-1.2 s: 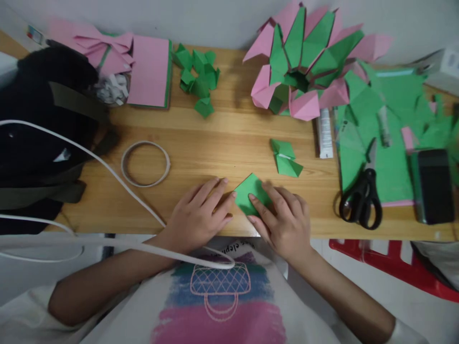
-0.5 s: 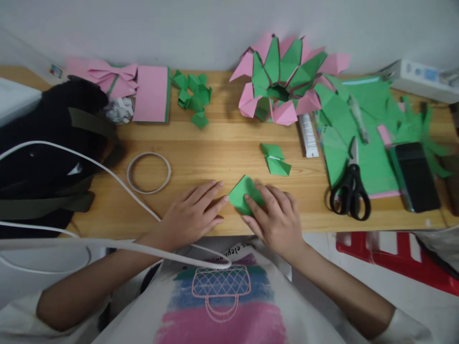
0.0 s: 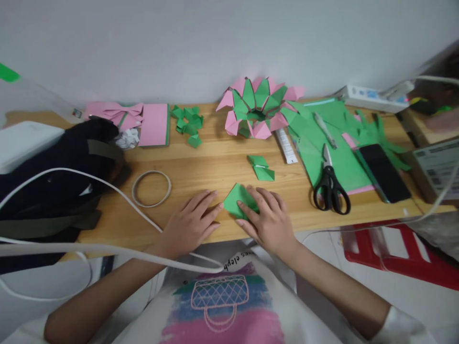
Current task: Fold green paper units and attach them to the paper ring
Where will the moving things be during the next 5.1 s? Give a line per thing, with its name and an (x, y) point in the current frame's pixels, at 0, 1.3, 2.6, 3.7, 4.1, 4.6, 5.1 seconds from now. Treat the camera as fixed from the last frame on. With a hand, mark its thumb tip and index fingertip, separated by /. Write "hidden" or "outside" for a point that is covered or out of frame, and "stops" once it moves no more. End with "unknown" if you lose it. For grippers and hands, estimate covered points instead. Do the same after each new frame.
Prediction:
green origami paper: (239, 201) (253, 213) (246, 201) (242, 197) stops
left hand: (218, 222)/(221, 207) (240, 214)/(243, 219) (228, 204)/(231, 191) (222, 223)/(227, 207) (222, 224)/(230, 208) (234, 238)/(234, 209) (235, 236)/(234, 208)
right hand: (237, 219)/(239, 205) (278, 214)/(273, 205) (255, 207)/(247, 202) (253, 212)/(249, 207) (252, 200)/(252, 202) stops

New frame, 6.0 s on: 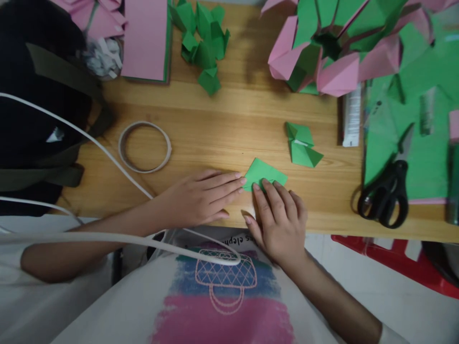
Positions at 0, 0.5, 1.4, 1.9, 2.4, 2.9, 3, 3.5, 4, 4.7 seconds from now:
right hand: (244, 214)/(252, 183) (243, 213)/(253, 183) (239, 220)/(244, 186) (235, 223)/(244, 189) (234, 227)/(243, 188) (233, 227)/(245, 187) (233, 227)/(245, 186) (233, 226)/(245, 187) (247, 225)/(263, 189) (263, 221)/(282, 195)

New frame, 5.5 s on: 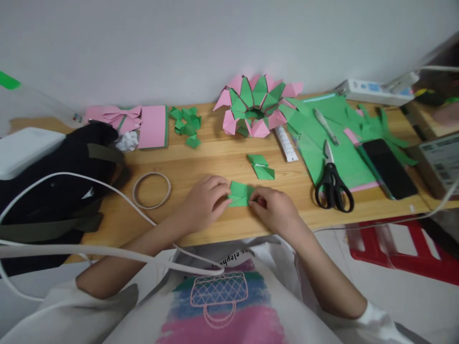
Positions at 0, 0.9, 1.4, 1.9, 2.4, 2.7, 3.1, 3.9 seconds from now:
green origami paper: (241, 194) (238, 210) (231, 200) (237, 199) (239, 196) stops
left hand: (229, 200)/(231, 196) (241, 212)/(235, 209) (228, 207)/(228, 194) (221, 203)/(225, 190) (222, 222)/(233, 203) (218, 210)/(229, 207) (219, 209)/(230, 208) (223, 217)/(232, 205)
right hand: (252, 200)/(250, 203) (254, 201)/(257, 192) (246, 217)/(238, 217) (254, 202)/(244, 201) (249, 208)/(241, 204) (248, 201)/(245, 201) (247, 197)/(246, 198) (248, 193)/(248, 196)

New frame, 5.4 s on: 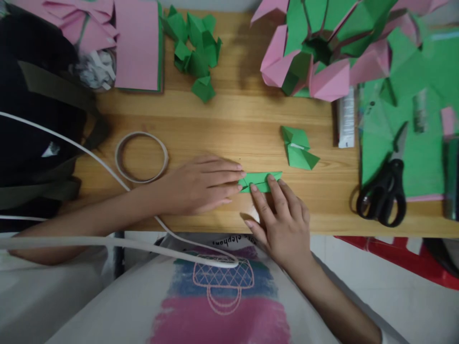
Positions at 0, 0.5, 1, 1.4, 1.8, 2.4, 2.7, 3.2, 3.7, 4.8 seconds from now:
left hand: (230, 200)/(240, 189) (220, 215)/(235, 193) (220, 216)/(233, 192) (221, 219)/(233, 193) (223, 216)/(234, 192) (231, 211)/(242, 190) (230, 210)/(241, 190) (231, 207)/(239, 194) (233, 209)/(242, 194) (240, 198)/(235, 197)
right hand: (243, 217)/(251, 187) (242, 217)/(247, 187) (242, 217)/(248, 187) (241, 217)/(248, 187) (236, 227)/(241, 190) (246, 232)/(249, 192) (254, 228)/(253, 190) (266, 223)/(269, 190) (247, 227)/(250, 192) (269, 190)/(261, 174)

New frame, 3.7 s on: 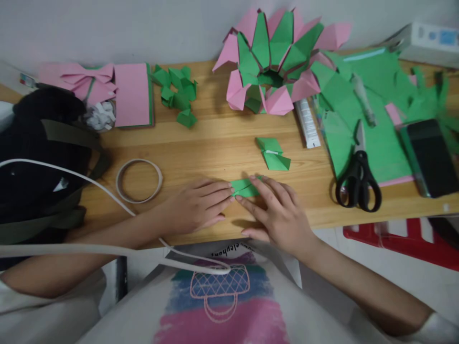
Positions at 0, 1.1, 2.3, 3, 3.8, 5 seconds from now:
green origami paper: (245, 187) (242, 189) (250, 256) (262, 271) (258, 259) (252, 219)
left hand: (225, 215)/(233, 201) (228, 203)/(225, 204) (266, 291)/(270, 248) (267, 305)/(278, 236) (265, 265)/(261, 272) (244, 217)/(242, 223)
right hand: (240, 231)/(239, 198) (256, 193)/(246, 180) (264, 254)/(266, 240) (283, 281)/(286, 265) (269, 231)/(264, 243) (261, 218)/(266, 214)

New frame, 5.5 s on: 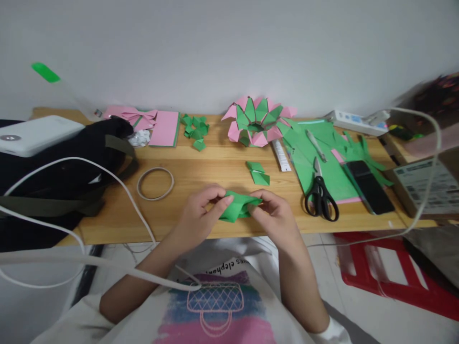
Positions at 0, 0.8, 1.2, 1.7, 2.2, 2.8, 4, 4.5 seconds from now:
green origami paper: (238, 205) (239, 194) (228, 203) (228, 198) (252, 148) (236, 84) (252, 78) (247, 77)
left hand: (232, 196)/(225, 209) (232, 192)/(238, 174) (231, 173)/(224, 182) (230, 164)/(213, 152) (227, 154)/(232, 164) (204, 92)/(223, 84) (231, 86)/(252, 62) (233, 95)/(241, 65)
right hand: (248, 209)/(246, 205) (240, 216)/(234, 216) (226, 241)/(224, 238) (226, 218)/(225, 214) (241, 160)/(239, 169) (259, 97)/(238, 85) (248, 104)/(236, 80) (250, 105)/(225, 65)

